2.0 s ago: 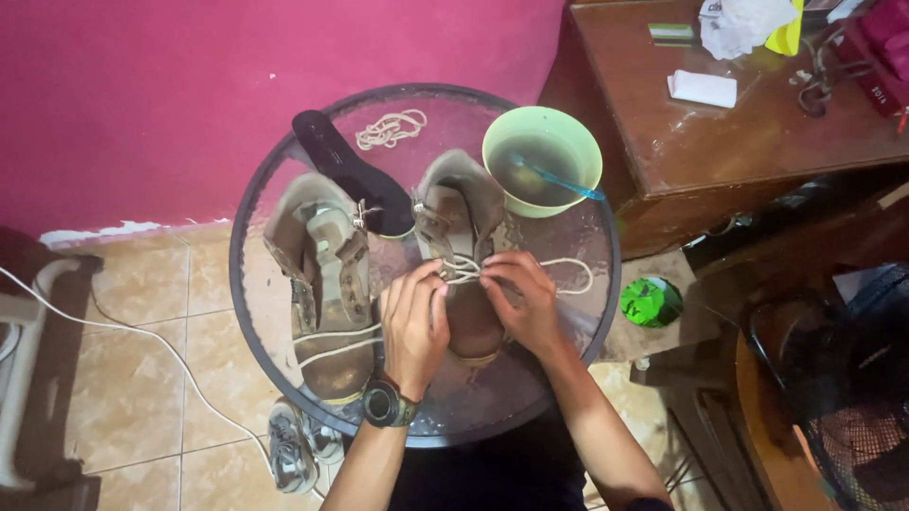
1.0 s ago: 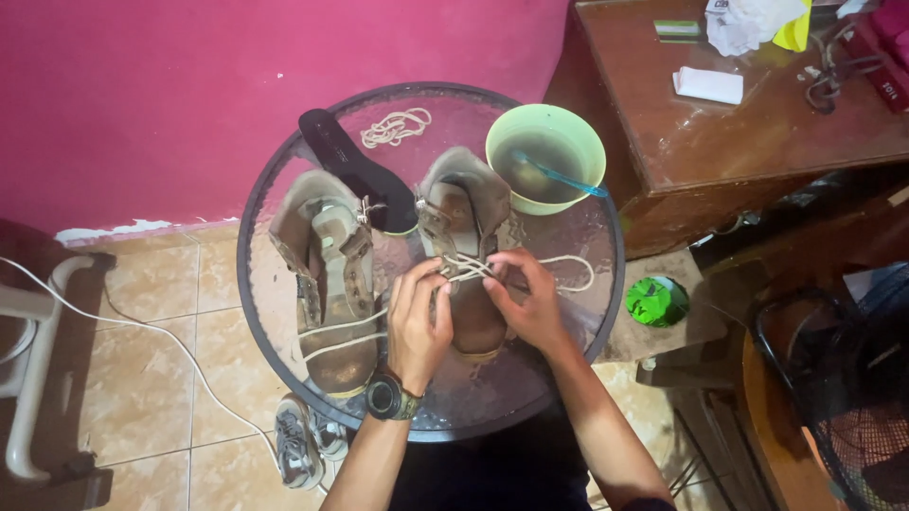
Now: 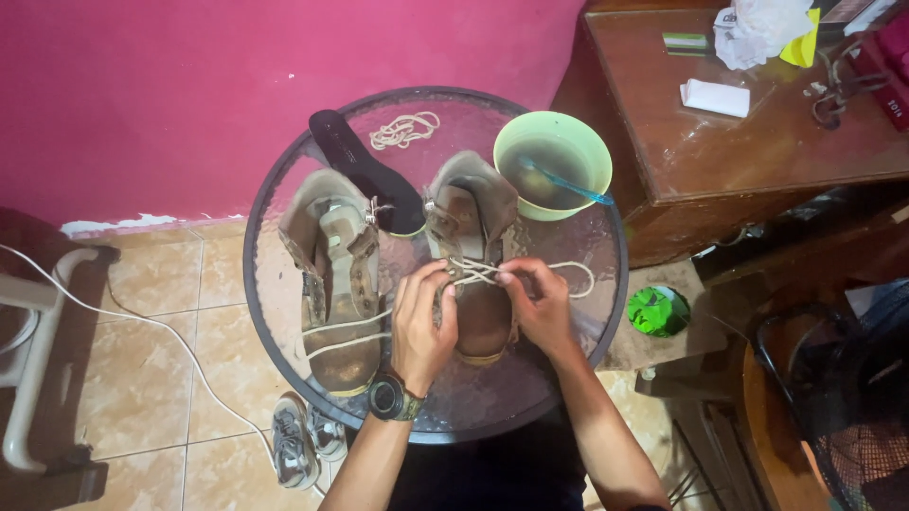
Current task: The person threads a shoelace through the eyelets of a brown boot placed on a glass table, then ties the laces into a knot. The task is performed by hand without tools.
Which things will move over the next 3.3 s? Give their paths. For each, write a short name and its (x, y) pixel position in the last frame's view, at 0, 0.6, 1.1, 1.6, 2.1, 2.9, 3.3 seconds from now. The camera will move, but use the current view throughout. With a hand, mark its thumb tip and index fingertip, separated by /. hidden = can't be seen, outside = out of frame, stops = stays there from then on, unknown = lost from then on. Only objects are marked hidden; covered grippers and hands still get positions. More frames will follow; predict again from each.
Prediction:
left hand: (449, 285)/(450, 277) (434, 281)/(433, 277) (441, 283)/(445, 283) (435, 282)/(441, 284) (426, 286)/(436, 284) (460, 292)/(442, 293) (443, 316)/(430, 321)
right hand: (503, 274)/(502, 265) (496, 270)/(493, 260) (501, 268)/(496, 264) (500, 267)/(497, 262) (515, 265)/(505, 265) (503, 264)/(501, 259) (517, 262)/(516, 262)

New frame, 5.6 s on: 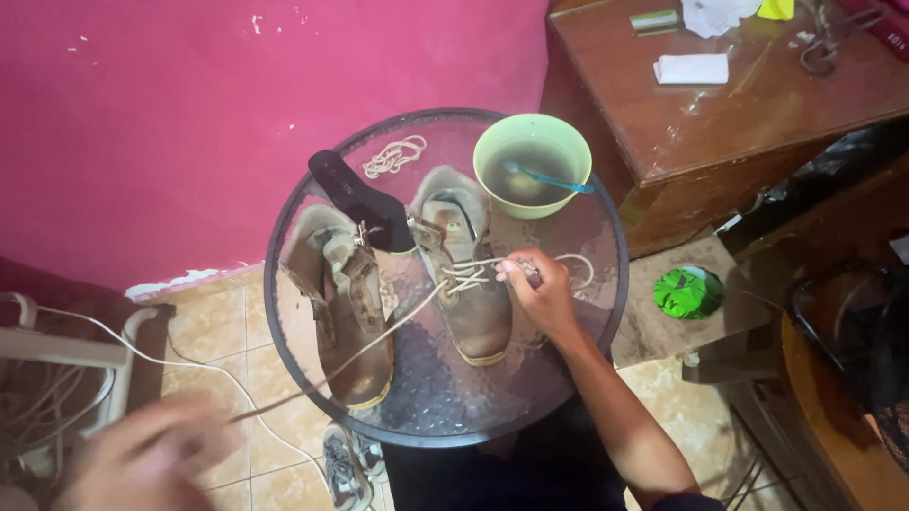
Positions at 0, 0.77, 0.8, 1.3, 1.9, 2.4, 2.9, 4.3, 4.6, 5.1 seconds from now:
cream shoelace: (463, 277) (483, 273) (482, 273) (480, 273) (483, 275) (482, 275) (474, 271) (477, 264) (492, 261) (478, 269)
left hand: (233, 497)/(251, 457) (462, 258)/(470, 242) (461, 260)/(470, 243) (461, 262)/(464, 249) (465, 263)/(469, 248) (467, 259)/(473, 251) (456, 287)/(461, 257) (454, 289)/(446, 261) (467, 275)/(467, 243) (455, 278)/(450, 252)
right hand: (503, 265)/(502, 258) (508, 249)/(502, 254) (508, 245)/(502, 250) (485, 236)/(483, 235) (484, 244)/(483, 237) (481, 249)/(481, 236) (495, 238)/(492, 236) (638, 207)/(645, 196) (788, 207)/(789, 225) (673, 204)/(682, 205)

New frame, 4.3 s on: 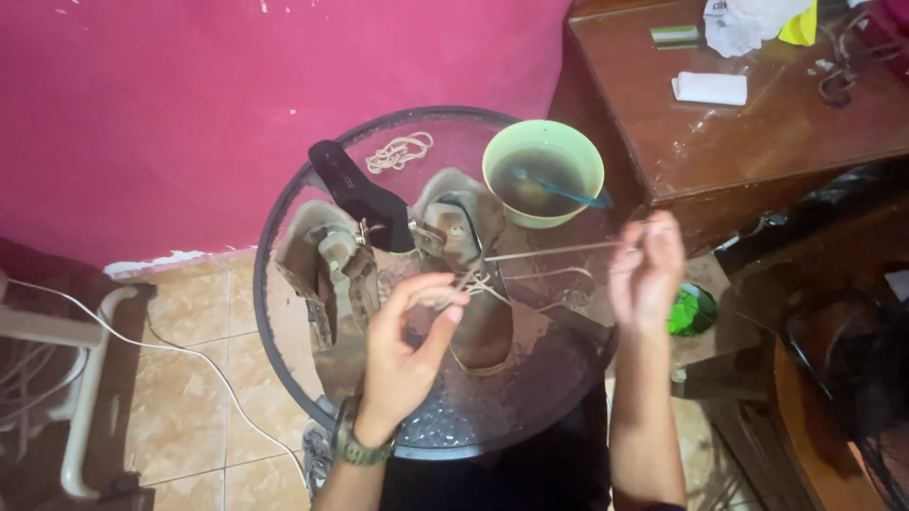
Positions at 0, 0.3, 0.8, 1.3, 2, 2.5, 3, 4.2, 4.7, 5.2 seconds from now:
left hand: (458, 309)/(452, 278) (470, 291)/(473, 258) (455, 290)/(452, 263) (456, 291)/(455, 287) (443, 284)/(452, 259) (436, 275)/(448, 260) (460, 286)/(464, 275) (447, 273)/(446, 268) (447, 278)/(449, 270) (447, 266)/(466, 241)
right hand: (649, 230)/(656, 219) (807, 244)/(805, 262) (690, 232)/(698, 233) (494, 279)/(492, 267) (508, 249)/(510, 241) (499, 260)/(500, 250) (503, 257)/(497, 255) (498, 261)/(496, 256) stops

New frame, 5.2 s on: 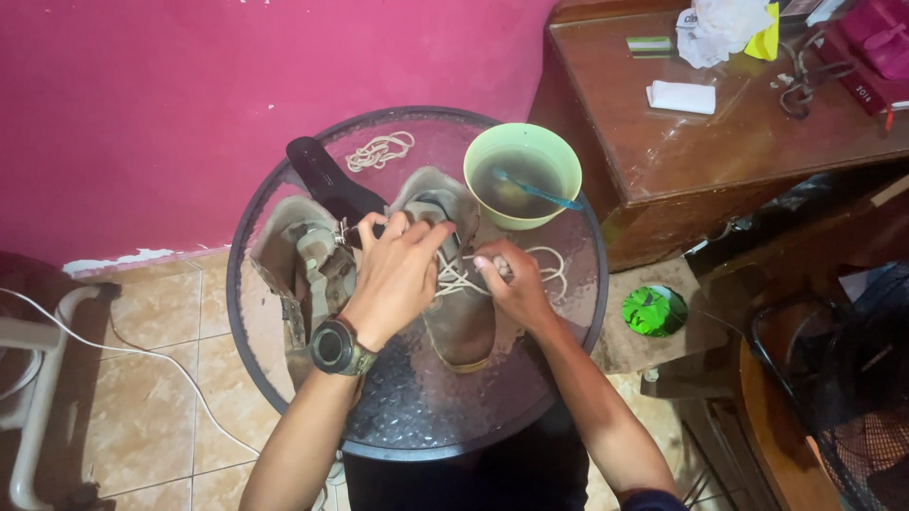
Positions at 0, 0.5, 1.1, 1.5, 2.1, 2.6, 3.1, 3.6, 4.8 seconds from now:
cream shoelace: (454, 277) (453, 276) (451, 276) (447, 274) (446, 269) (449, 273) (439, 268) (439, 266) (444, 272)
left hand: (430, 262)/(449, 237) (423, 254)/(430, 254) (429, 243)/(435, 228) (423, 211)/(432, 201) (419, 221)/(443, 205) (434, 262)/(434, 255) (379, 190)/(378, 194) (356, 187)/(388, 169) (418, 271)/(421, 271)
right hand: (478, 259)/(476, 251) (482, 258)/(479, 254) (470, 270)/(474, 255) (471, 272)/(477, 258) (473, 271)/(475, 263) (475, 270)/(476, 265) (474, 267)/(473, 266) (475, 268)/(474, 270) (476, 268)/(476, 261)

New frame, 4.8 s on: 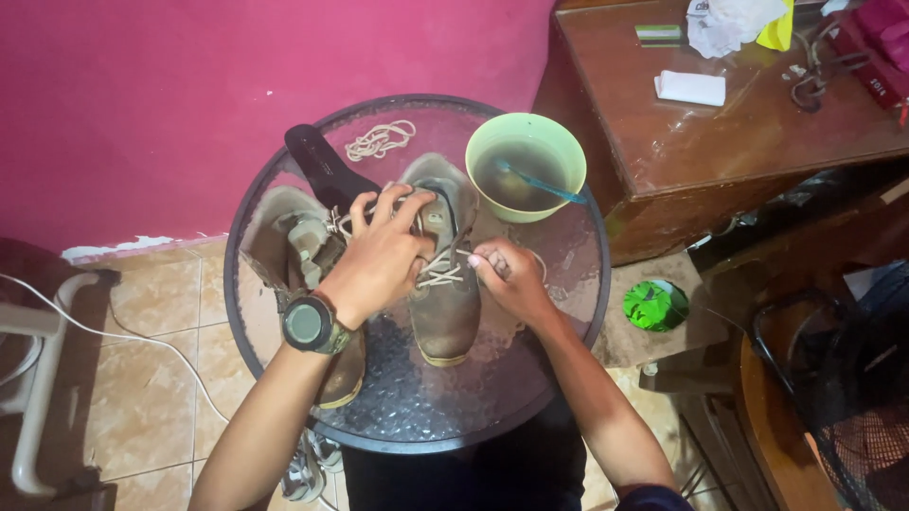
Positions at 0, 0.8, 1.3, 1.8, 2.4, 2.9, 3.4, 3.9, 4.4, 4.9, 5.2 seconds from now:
left hand: (417, 266)/(420, 265) (432, 247)/(424, 250) (399, 248)/(383, 186) (390, 209)/(396, 227) (343, 224)/(337, 193) (418, 339)/(431, 302) (273, 392)/(288, 371) (422, 344)/(423, 310) (463, 273)/(443, 244) (438, 268)/(439, 256) (407, 269)/(401, 251)
right hand: (476, 263)/(476, 255) (482, 253)/(482, 245) (494, 245)/(494, 239) (494, 244)/(495, 238) (494, 242)/(495, 236) (490, 244)/(492, 243) (485, 246)/(486, 239) (487, 246)/(485, 243) (490, 251)/(492, 242) (524, 226)/(522, 223) (515, 230)/(506, 225)

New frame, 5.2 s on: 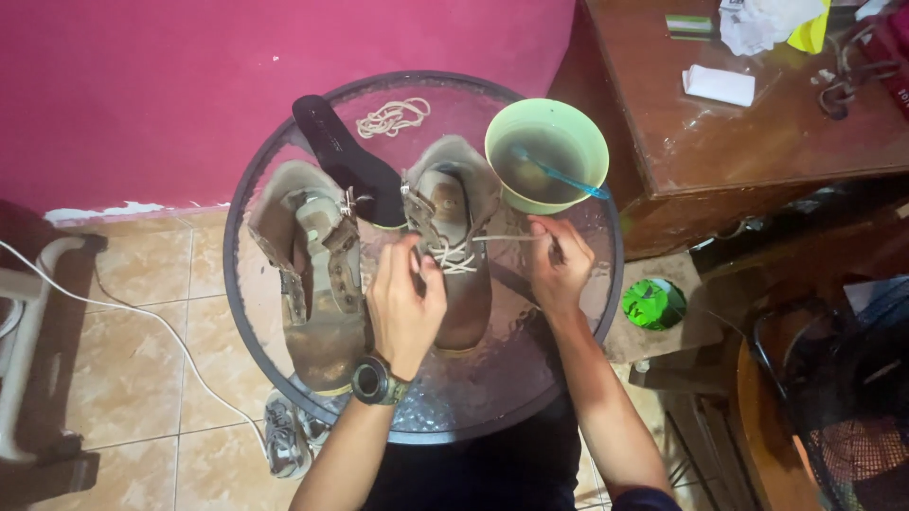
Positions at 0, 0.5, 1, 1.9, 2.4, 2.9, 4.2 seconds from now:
right hand: (539, 222)/(530, 217) (553, 232)/(544, 215) (517, 204)/(508, 199) (506, 206)/(507, 197) (494, 212)/(495, 200) (499, 210)/(498, 199) (516, 206)/(511, 199)

